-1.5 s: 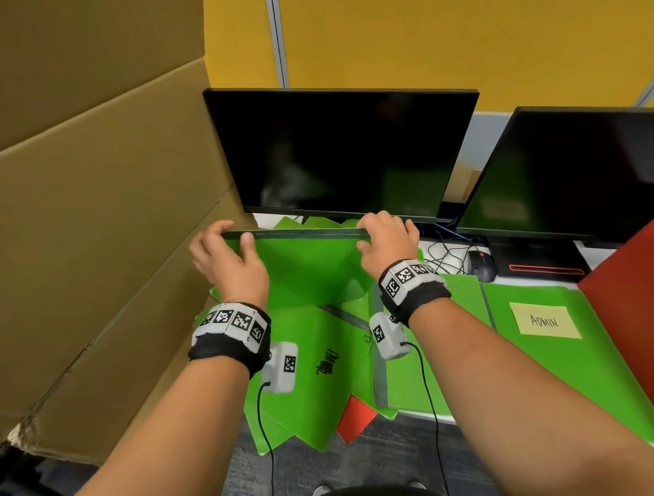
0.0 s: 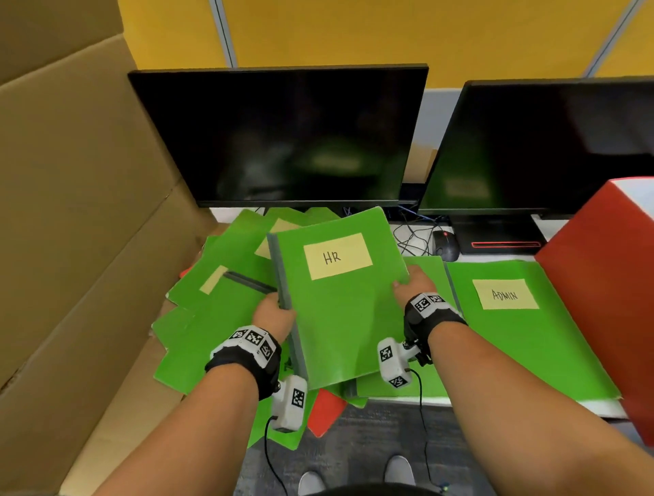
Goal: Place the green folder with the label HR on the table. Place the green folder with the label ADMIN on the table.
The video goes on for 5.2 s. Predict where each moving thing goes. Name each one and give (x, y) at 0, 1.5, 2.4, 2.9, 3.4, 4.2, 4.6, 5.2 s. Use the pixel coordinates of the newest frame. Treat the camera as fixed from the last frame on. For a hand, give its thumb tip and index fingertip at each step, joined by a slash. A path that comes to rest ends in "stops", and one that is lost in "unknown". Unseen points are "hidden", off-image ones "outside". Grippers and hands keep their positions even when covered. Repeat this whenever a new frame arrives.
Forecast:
green folder with large HR label: (342, 297) (403, 320) (400, 332) stops
green ADMIN folder: (264, 245) (264, 245) (264, 245) (291, 254) (284, 262) (265, 303) (285, 324) (315, 262)
left hand: (293, 310)/(290, 301) (340, 314)/(331, 302) (244, 292)/(225, 273) (236, 254)/(213, 269) (202, 239)/(193, 247) (210, 195)/(195, 202) (262, 205)/(242, 209) (261, 214)/(247, 169)
right hand: (399, 284)/(402, 274) (410, 315)/(406, 287) (379, 333)/(365, 300) (381, 334)/(366, 300) (379, 333)/(370, 306) (362, 264)/(356, 253) (352, 260)/(363, 241) (381, 224)/(380, 218)

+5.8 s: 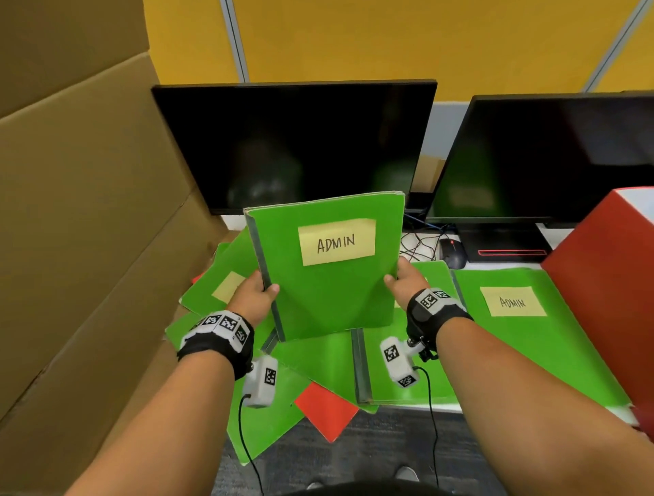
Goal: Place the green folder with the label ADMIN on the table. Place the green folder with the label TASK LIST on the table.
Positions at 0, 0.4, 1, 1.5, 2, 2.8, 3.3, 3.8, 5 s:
green ADMIN folder: (327, 266) (376, 268) (480, 323) (517, 335) (527, 336) (534, 328) stops
green TASK LIST folder: (230, 276) (230, 276) (230, 276) (230, 276) (230, 276) (230, 276) (230, 276) (280, 255) (258, 258)
left hand: (277, 283)/(274, 284) (323, 278)/(321, 277) (435, 320)/(429, 303) (469, 340)/(465, 308) (475, 338)/(464, 296) (440, 319)/(436, 293) (364, 309)/(358, 290) (277, 329)/(273, 318) (281, 338)/(257, 328)
right hand: (385, 276)/(390, 264) (436, 278)/(441, 263) (537, 324)/(525, 309) (566, 339)/(549, 315) (528, 333)/(523, 305) (495, 313)/(486, 292) (428, 304)/(424, 286) (351, 315)/(346, 297) (350, 339)/(342, 315)

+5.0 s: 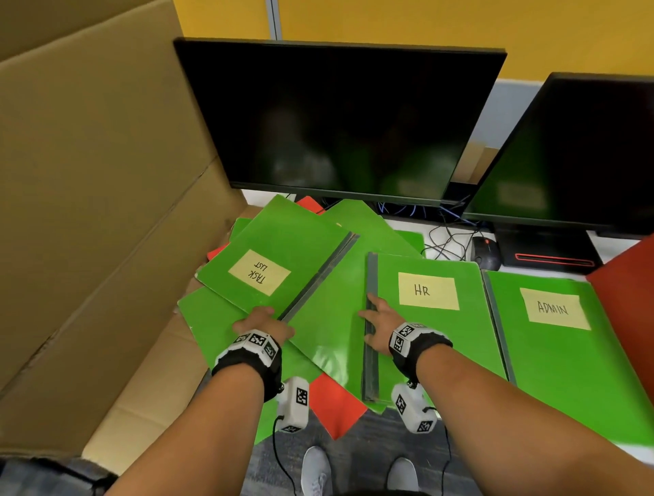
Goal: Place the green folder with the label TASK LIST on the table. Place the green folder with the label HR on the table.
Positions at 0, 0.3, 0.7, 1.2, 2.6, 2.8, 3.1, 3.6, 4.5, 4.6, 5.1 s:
green folder with large HR label: (434, 327) (434, 327) (434, 327) (434, 327) (434, 327) (434, 327) (434, 327) (386, 326) (332, 313) (315, 314) (297, 312)
green TASK LIST folder: (278, 258) (277, 243) (303, 250) (284, 232) (304, 227) (342, 237) (414, 292) (460, 328) (466, 328) (463, 327) (460, 325)
left hand: (293, 327)/(269, 313) (271, 283)/(269, 279) (225, 219)/(240, 204) (275, 200)/(266, 214) (249, 268)/(228, 245) (287, 271)/(272, 248) (354, 300)/(351, 288) (373, 321)/(365, 316) (273, 307)/(273, 306) (265, 304)/(258, 311) (290, 305)/(278, 297)
right hand: (365, 335)/(359, 308) (346, 293)/(341, 253) (345, 235)/(344, 187) (326, 233)/(328, 229) (382, 243)/(389, 223) (413, 234)/(413, 226) (475, 281)/(482, 265) (522, 335)/(528, 323) (532, 333)/(536, 311) (528, 333)/(532, 310) (527, 334)/(533, 310)

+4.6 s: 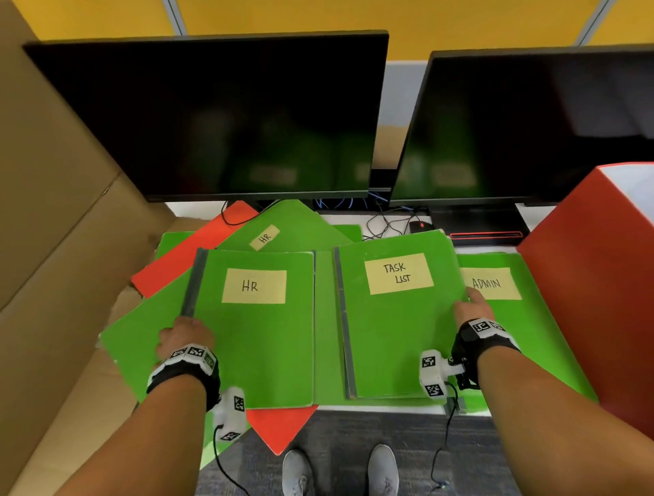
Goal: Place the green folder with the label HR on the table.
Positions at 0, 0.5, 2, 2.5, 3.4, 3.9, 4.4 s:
green folder with large HR label: (250, 325) (228, 326) (181, 291) hidden hidden hidden hidden
green TASK LIST folder: (403, 315) (397, 314) (424, 313) (378, 328) (366, 336) (366, 336) hidden
pale green folder with small HR label: (328, 329) (328, 329) (261, 325) (236, 331) (223, 325) (225, 286) (355, 319)
left hand: (195, 323)/(190, 330) (223, 320)/(211, 313) (203, 314)/(192, 326) (180, 325)/(158, 340) (149, 329)/(151, 329) (139, 289)/(149, 295) (295, 307)/(292, 307)
right hand: (462, 311)/(466, 288) (460, 313)/(466, 288) (488, 321)/(493, 298) (440, 326)/(448, 308) (370, 332)/(364, 306) (309, 279)/(321, 263) (403, 293)/(422, 285)

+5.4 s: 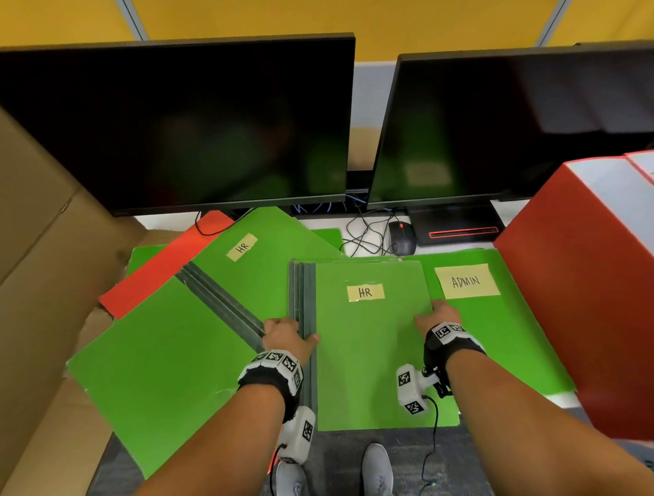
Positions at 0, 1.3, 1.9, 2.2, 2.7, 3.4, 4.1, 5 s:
green folder with small scuffed HR label: (255, 271) (258, 272) (245, 270) (221, 284) (164, 299) (272, 228) (374, 340) (371, 357)
left hand: (317, 334)/(294, 327) (199, 289)/(191, 275) (173, 233)/(176, 241) (147, 219)/(151, 233) (134, 201)/(99, 206) (194, 239)/(187, 224) (316, 341)/(310, 323) (291, 331)/(288, 319)
right hand: (421, 321)/(432, 306) (314, 342)/(307, 298) (313, 339)/(306, 294) (310, 326)/(310, 293) (280, 273)/(284, 248) (341, 214)/(354, 209) (426, 316)/(415, 299) (358, 345)/(341, 307)

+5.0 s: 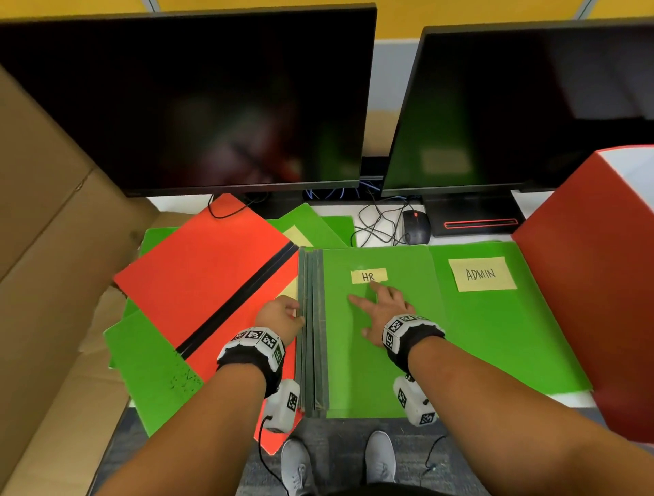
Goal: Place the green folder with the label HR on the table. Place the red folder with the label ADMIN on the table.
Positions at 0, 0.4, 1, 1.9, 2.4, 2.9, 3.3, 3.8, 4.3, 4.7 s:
red ADMIN folder: (230, 291) (233, 294) (224, 295) (210, 226) (297, 239) (340, 287) (394, 297) (484, 294) (499, 327) (509, 320)
left hand: (300, 317)/(297, 305) (218, 330)/(214, 315) (208, 317)/(200, 321) (120, 206)/(113, 196) (213, 263)/(216, 251) (281, 290)/(284, 275) (336, 306)/(330, 289) (372, 341)/(369, 306) (384, 347)/(367, 305) (374, 350)/(366, 301)
right hand: (367, 334)/(351, 295) (368, 333)/(350, 294) (370, 333)/(350, 293) (328, 257)/(332, 221) (350, 258)/(371, 243) (396, 270)/(391, 258) (451, 276)/(446, 255) (562, 271)/(558, 239) (426, 319)/(427, 284) (443, 339)/(435, 287)

